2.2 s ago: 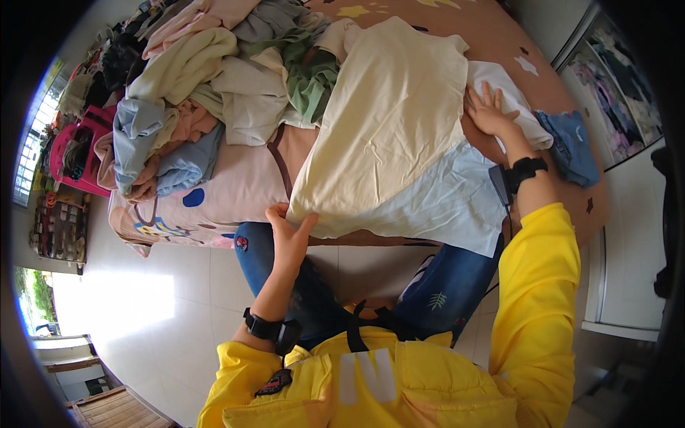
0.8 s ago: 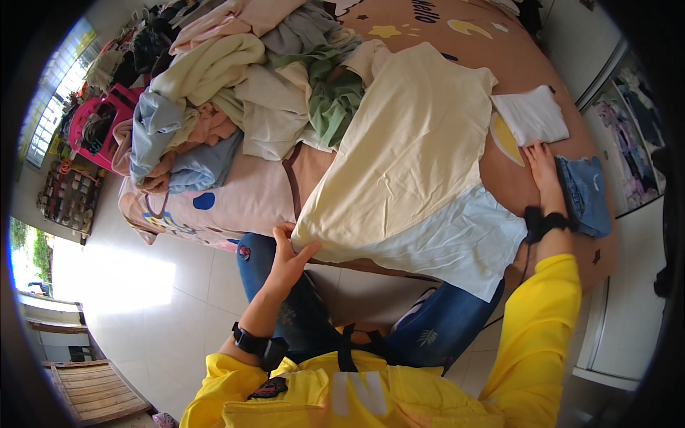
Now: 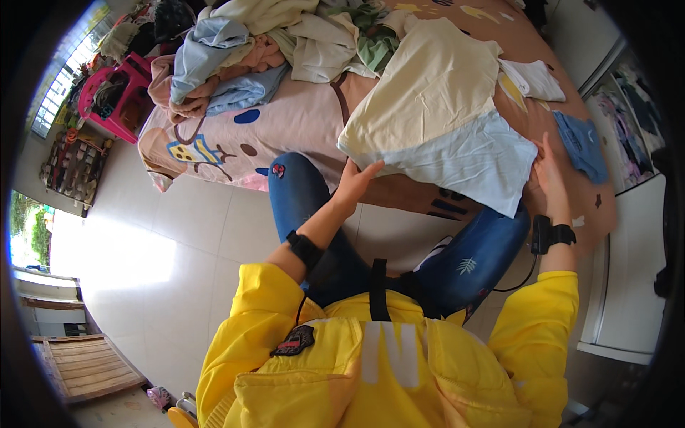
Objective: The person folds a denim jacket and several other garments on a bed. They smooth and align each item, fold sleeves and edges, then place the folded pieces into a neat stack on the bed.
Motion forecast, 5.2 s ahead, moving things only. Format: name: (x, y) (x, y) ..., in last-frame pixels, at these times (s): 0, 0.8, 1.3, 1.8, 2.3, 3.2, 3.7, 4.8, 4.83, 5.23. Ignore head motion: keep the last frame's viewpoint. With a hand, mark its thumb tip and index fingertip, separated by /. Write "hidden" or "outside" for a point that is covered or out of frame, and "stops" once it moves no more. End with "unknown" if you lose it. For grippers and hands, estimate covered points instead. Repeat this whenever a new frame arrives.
cream and light blue T-shirt: (439, 112) (434, 126) (440, 136) (436, 137) (439, 134) (432, 114) (430, 115) (427, 111) (427, 111) (428, 117)
left hand: (379, 162)/(368, 151) (374, 161)/(372, 152) (358, 176)/(354, 160) (352, 171)/(348, 163) (342, 172)/(337, 168) (423, 140)/(418, 128) (405, 135)/(398, 128) (404, 144)/(421, 123) (401, 137)/(413, 114) (397, 102)/(388, 86)
right hand: (542, 136)/(528, 139) (506, 189)/(506, 175) (538, 196)/(528, 185) (536, 194)/(526, 183) (531, 193)/(524, 180) (484, 101)/(483, 95) (471, 102)/(471, 100) (475, 113)/(476, 98) (475, 109)/(477, 95) (463, 95)/(471, 87)

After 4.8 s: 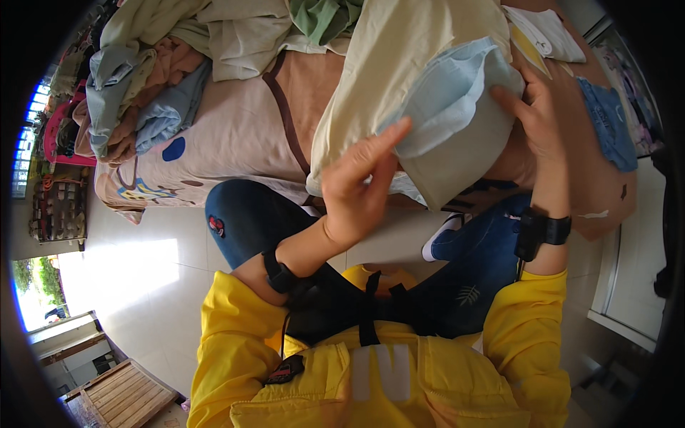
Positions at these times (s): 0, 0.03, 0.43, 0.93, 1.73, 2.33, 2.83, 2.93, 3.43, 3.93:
left hand: (383, 157)/(406, 129) (377, 146)/(391, 112) (365, 86)/(349, 61) (355, 92)/(335, 59) (407, 145)/(392, 92) stops
right hand: (489, 91)/(488, 65) (489, 85)/(488, 61) (467, 61)/(478, 48) (425, 105)/(421, 68) (485, 76)/(481, 54) (515, 88)/(503, 84) (524, 100)/(514, 100) (521, 98)/(513, 98) (519, 89)/(515, 91) (477, 90)/(477, 57)

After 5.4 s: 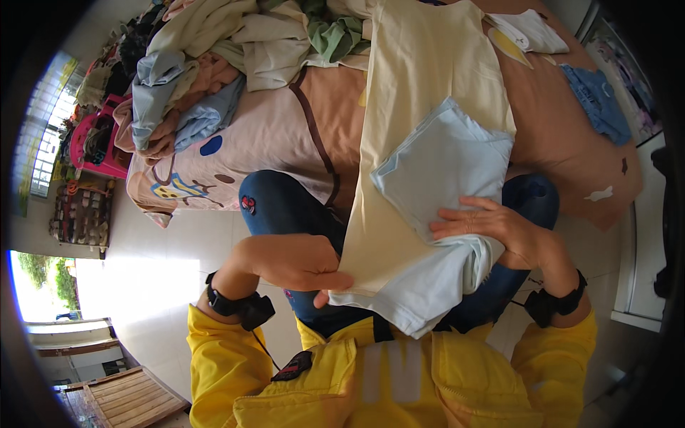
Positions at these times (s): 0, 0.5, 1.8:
cream and light blue T-shirt: (428, 166) (450, 114) (444, 124)
left hand: (347, 280)/(315, 294) (417, 116)/(444, 148) (392, 192)/(383, 174)
right hand: (484, 258)/(440, 234) (515, 139)/(488, 129) (493, 192)/(483, 193)

